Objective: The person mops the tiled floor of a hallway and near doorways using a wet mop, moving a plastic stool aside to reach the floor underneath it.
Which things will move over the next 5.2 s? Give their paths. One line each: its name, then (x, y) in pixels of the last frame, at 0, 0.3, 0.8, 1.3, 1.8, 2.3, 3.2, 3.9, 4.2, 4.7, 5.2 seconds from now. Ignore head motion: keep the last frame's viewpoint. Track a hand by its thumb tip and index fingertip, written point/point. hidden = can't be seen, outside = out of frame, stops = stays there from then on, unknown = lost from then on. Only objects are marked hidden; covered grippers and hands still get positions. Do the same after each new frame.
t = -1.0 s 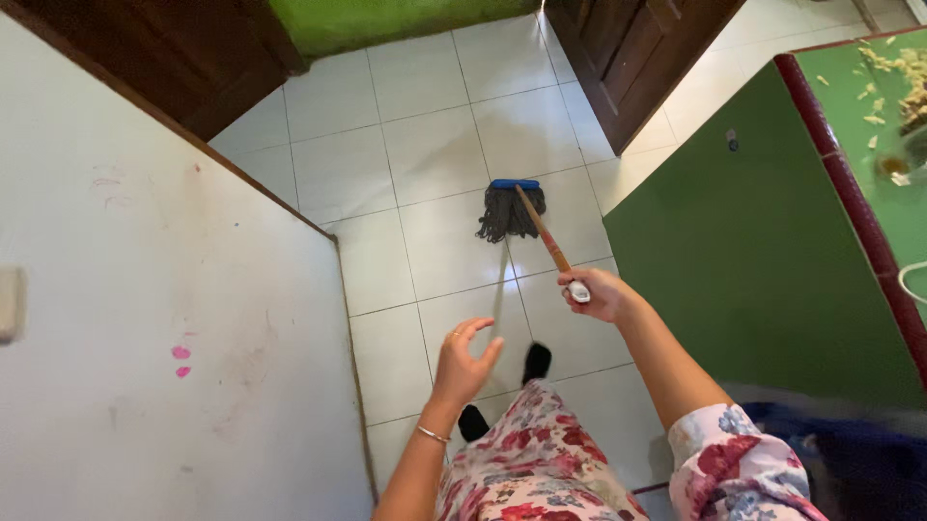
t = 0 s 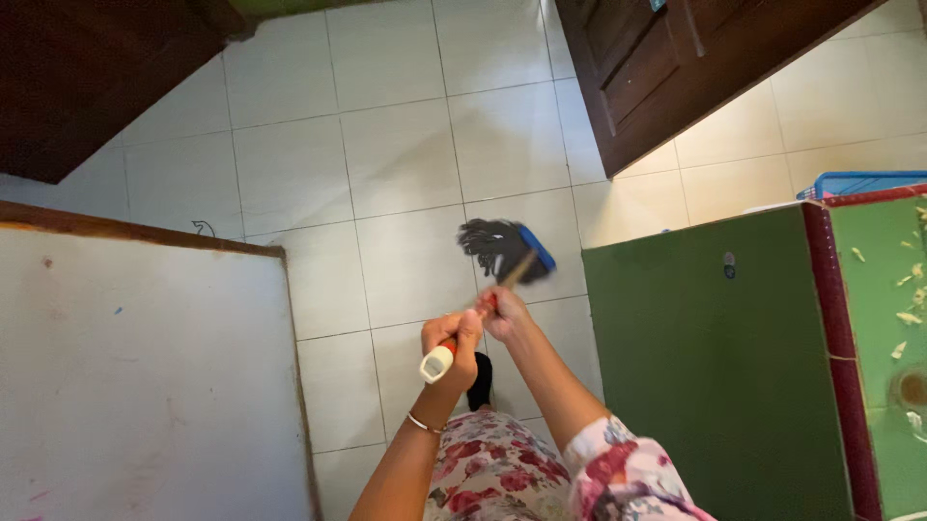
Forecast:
string mop with wooden handle and blue head: (510, 276) (545, 335) (345, 319) (430, 349) (391, 384) (254, 435) (325, 493) (320, 445) (327, 388) (536, 327) (434, 254)
left hand: (470, 314)/(467, 345) (477, 345)/(473, 374) (287, 432)/(306, 455) (346, 436)/(365, 458) (259, 511)/outside outside outside outside outside (451, 367)/(462, 399) (397, 341)/(415, 369)
right hand: (483, 288)/(490, 295) (500, 334)/(506, 334) (350, 345)/(353, 347) (431, 356)/(434, 361) (386, 390)/(388, 392) (295, 425)/(298, 426) (367, 479)/(370, 477) (364, 400)/(369, 399) (363, 359)/(366, 358) (507, 311)/(507, 319) (433, 281)/(438, 281)

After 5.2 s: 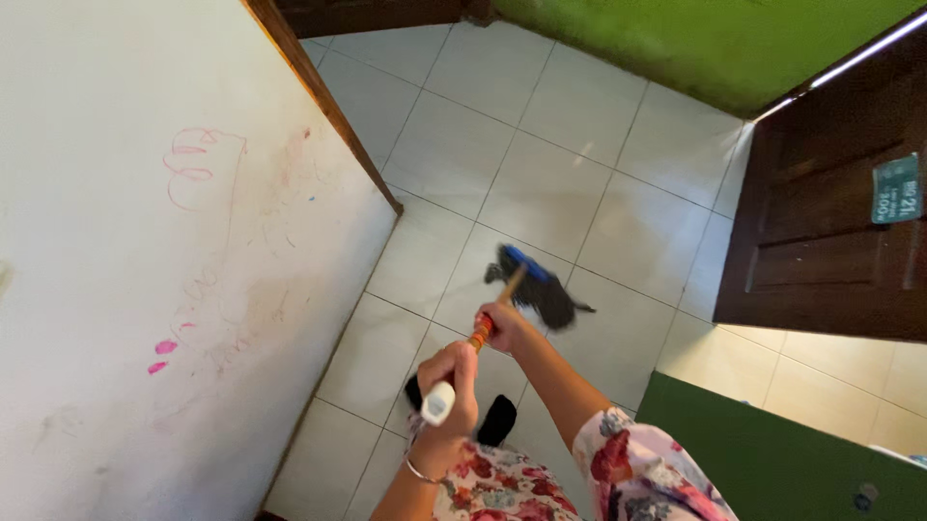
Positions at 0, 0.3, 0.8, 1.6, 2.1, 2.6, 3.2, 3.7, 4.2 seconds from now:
string mop with wooden handle and blue head: (507, 292) (481, 244) (482, 162) (593, 253) (594, 78) (701, 155) (706, 56) outside (771, 139)
left hand: (468, 347)/(464, 378) (474, 330)/(470, 352) (468, 197)/(465, 215) (549, 200)/(541, 219) (600, 84)/(579, 109) (695, 90)/(674, 109) outside outside (911, 125)/(867, 124)
right hand: (475, 309)/(480, 312) (468, 296)/(470, 297) (469, 197)/(471, 201) (545, 243)/(548, 245) (529, 128)/(533, 129) (642, 158)/(643, 160) (632, 71)/(633, 72) (642, 18)/(648, 22) (747, 172)/(747, 176)

